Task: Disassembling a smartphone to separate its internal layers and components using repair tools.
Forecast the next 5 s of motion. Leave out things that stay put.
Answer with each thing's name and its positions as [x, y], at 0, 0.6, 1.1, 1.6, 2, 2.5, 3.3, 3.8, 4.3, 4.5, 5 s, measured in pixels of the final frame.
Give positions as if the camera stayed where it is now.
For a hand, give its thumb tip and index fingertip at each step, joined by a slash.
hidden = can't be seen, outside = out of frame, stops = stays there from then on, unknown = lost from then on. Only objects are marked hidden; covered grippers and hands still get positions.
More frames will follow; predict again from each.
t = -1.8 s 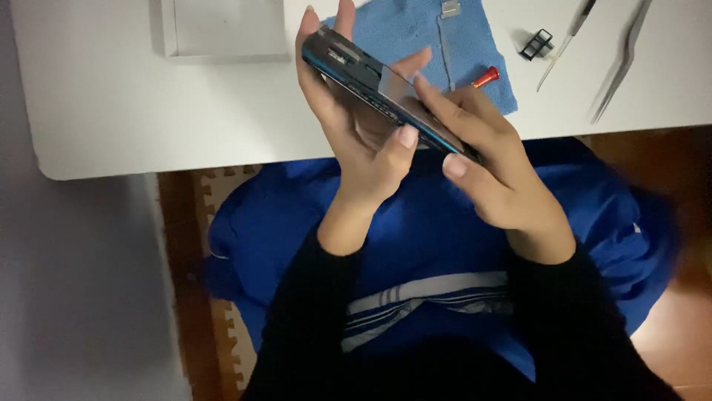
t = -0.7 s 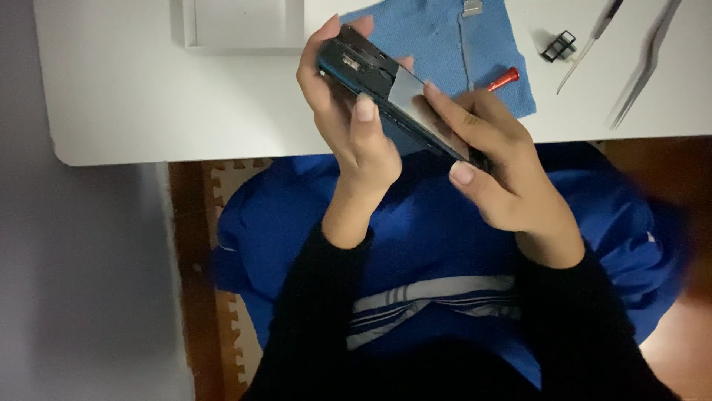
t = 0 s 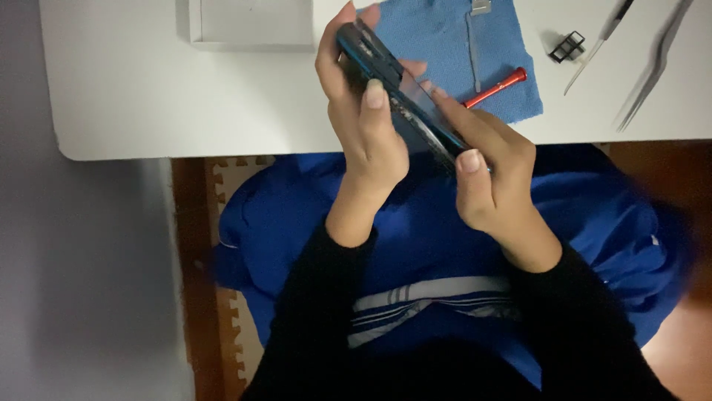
phone body with exposed battery and circuit board: [409, 116] [412, 105] [413, 106] [414, 105] [415, 105] [418, 104] [416, 108] [411, 112] [410, 114] stops
left hand: [373, 91]/[348, 19] [384, 84]/[357, 17] [381, 90]/[357, 20] [383, 93]/[357, 15] [380, 85]/[357, 16] [393, 94]/[354, 13] [392, 98]/[355, 18] [394, 98]/[353, 17] [388, 97]/[361, 20] [395, 106]/[353, 20] [388, 105]/[353, 22]
right hand: [470, 152]/[437, 98] [478, 146]/[439, 93] [482, 150]/[440, 93] [487, 153]/[446, 94] [484, 153]/[444, 95] [484, 152]/[446, 94] [482, 160]/[444, 96] [475, 165]/[447, 94] [478, 169]/[445, 100] [482, 170]/[446, 98] [481, 174]/[448, 102]

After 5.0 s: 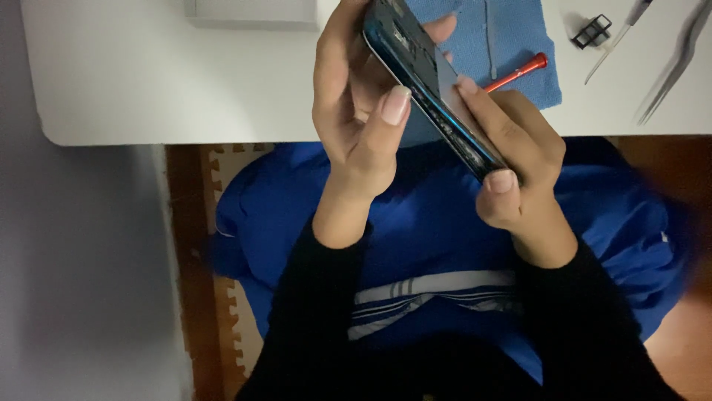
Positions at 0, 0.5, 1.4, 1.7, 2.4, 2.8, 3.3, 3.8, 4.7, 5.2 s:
phone body with exposed battery and circuit board: [429, 110] [428, 112] [423, 116] [419, 115] [423, 105] [413, 119] [410, 129] [413, 124] [403, 121] [397, 115]
black phone midframe with silver panel: [441, 82] [440, 83] [439, 87] [435, 86] [442, 82] [427, 85] [422, 91] [427, 92] [418, 86] [416, 80]
left hand: [405, 95]/outside [402, 99]/[368, 5] [396, 102]/[363, 6] [397, 100]/[362, 8] [431, 113]/outside [399, 108]/[354, 9] [394, 114]/[349, 14] [396, 105]/[355, 5] [381, 98]/[358, 13] [366, 90]/[353, 17]
right hand: [503, 174]/[467, 93] [499, 173]/[466, 93] [497, 177]/[465, 93] [494, 176]/[463, 92] [500, 173]/[471, 87] [481, 173]/[458, 90] [475, 180]/[456, 93] [487, 175]/[464, 96] [480, 173]/[460, 98] [473, 164]/[457, 92]

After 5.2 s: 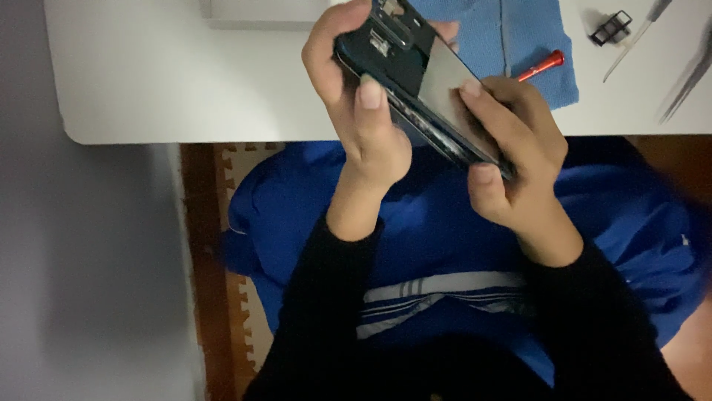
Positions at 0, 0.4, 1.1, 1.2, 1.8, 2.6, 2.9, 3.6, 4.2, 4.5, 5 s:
phone body with exposed battery and circuit board: [408, 116] [417, 99] [418, 102] [418, 101] [417, 102] [400, 114] [400, 119] [403, 119] [399, 116] stops
black phone midframe with silver panel: [427, 81] [433, 69] [437, 67] [438, 66] [436, 62] [421, 75] [420, 80] [423, 81] [420, 77] [420, 74] [416, 72]
left hand: [377, 92]/[364, 19] [381, 76]/[369, 11] [365, 68]/[362, 13] [363, 68]/[362, 12] [341, 37]/outside [312, 24]/outside [320, 29]/outside [323, 36]/outside [317, 35]/outside [313, 32]/outside [308, 28]/outside
right hand: [485, 165]/[469, 93] [494, 144]/[473, 75] [494, 142]/[475, 74] [494, 141]/[476, 74] [485, 143]/[487, 63] [442, 153]/[452, 94] [434, 156]/[447, 100] [438, 160]/[461, 102] [436, 155]/[458, 99] [440, 154]/[456, 98] [432, 150]/[452, 95]

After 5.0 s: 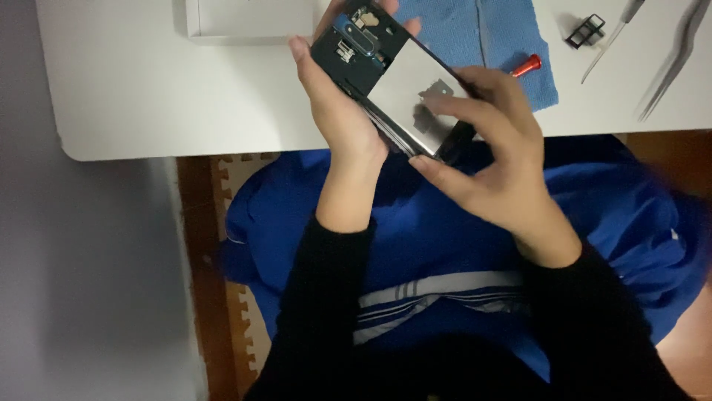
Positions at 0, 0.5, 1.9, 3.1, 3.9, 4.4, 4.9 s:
phone body with exposed battery and circuit board: [380, 120] [379, 124] [394, 118] [388, 122] [390, 113] [315, 81] [260, 78]
black phone midframe with silver panel: [397, 81] [395, 83] [424, 75] [418, 80] [441, 67] [612, 25] [490, 103]
left hand: [292, 43]/outside [288, 44]/[342, 2] [314, 49]/[375, 38] [300, 54]/[352, 8] [309, 45]/[306, 24] [206, 52]/outside [149, 68]/[178, 4]
right hand: [417, 156]/[433, 102] [421, 161]/[436, 106] [452, 151]/[470, 101] [444, 149]/[456, 100] [471, 137]/[482, 89] [581, 69]/[619, 10] [564, 100]/[521, 112]

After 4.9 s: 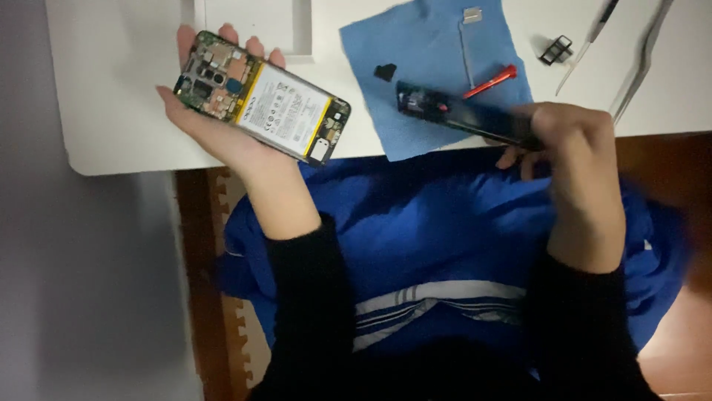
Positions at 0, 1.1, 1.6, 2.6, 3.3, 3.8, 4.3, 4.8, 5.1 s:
phone body with exposed battery and circuit board: [263, 98] [273, 99] [292, 96] [391, 62] [405, 49] [402, 35] [405, 29] [419, 29] [438, 34]
black phone midframe with silver panel: [473, 117] [494, 93] [508, 84] outside outside outside outside outside outside
left hand: [161, 91]/[190, 34] [175, 84]/[204, 33] [188, 95]/[217, 43] [425, 57]/[328, 36] [397, 81]/[320, 21] [398, 88]/[326, 19] [376, 58]/[348, 16] [392, 68]/[387, 63] [398, 81]/[395, 79]
right hand: [537, 112]/[500, 125] [571, 73]/[549, 113] [592, 72]/[572, 114] outside outside outside outside outside outside

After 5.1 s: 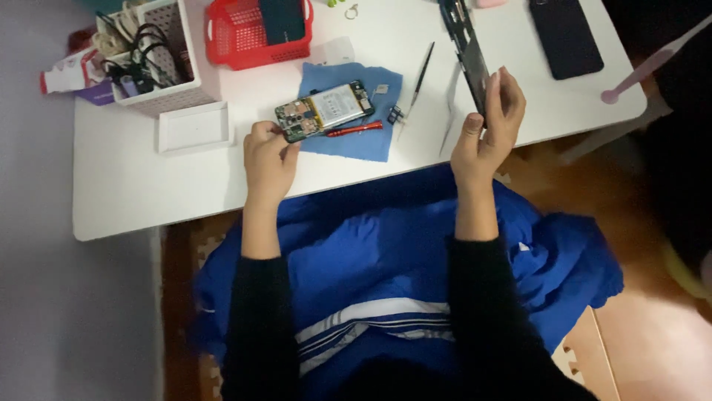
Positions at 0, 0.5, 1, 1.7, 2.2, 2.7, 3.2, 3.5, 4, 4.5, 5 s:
phone body with exposed battery and circuit board: [325, 110] [332, 113] [327, 121] [327, 121] [327, 121] [306, 84] [336, 80] [308, 116] [299, 127] [308, 122] [308, 122]
black phone midframe with silver panel: [468, 56] [455, 59] [466, 68] [481, 77] stops
small black plastic piece: [233, 130] [233, 130] [233, 130] [233, 130] [233, 130] [233, 130] [215, 126] [206, 123] [192, 120] [194, 132] [205, 133]
left hand: [294, 142]/[294, 142] [294, 160]/[292, 164] [302, 167]/[291, 170] [300, 174]/[290, 159] [296, 172]/[286, 159] [281, 169]/[278, 144] [306, 125]/[307, 127] [259, 116]/[263, 115] [194, 123]/[192, 118] [193, 133]/[182, 125] [188, 136]/[182, 124]
right hand: [475, 117]/[493, 78] [468, 114]/[476, 78] [478, 100]/[483, 70] [470, 109]/[482, 88] [348, 142]/[343, 83] [297, 124]/[273, 63] [334, 116]/[316, 53] [307, 143]/[280, 98] [292, 142]/[269, 101] [367, 94]/[362, 80] [289, 87]/[283, 82]

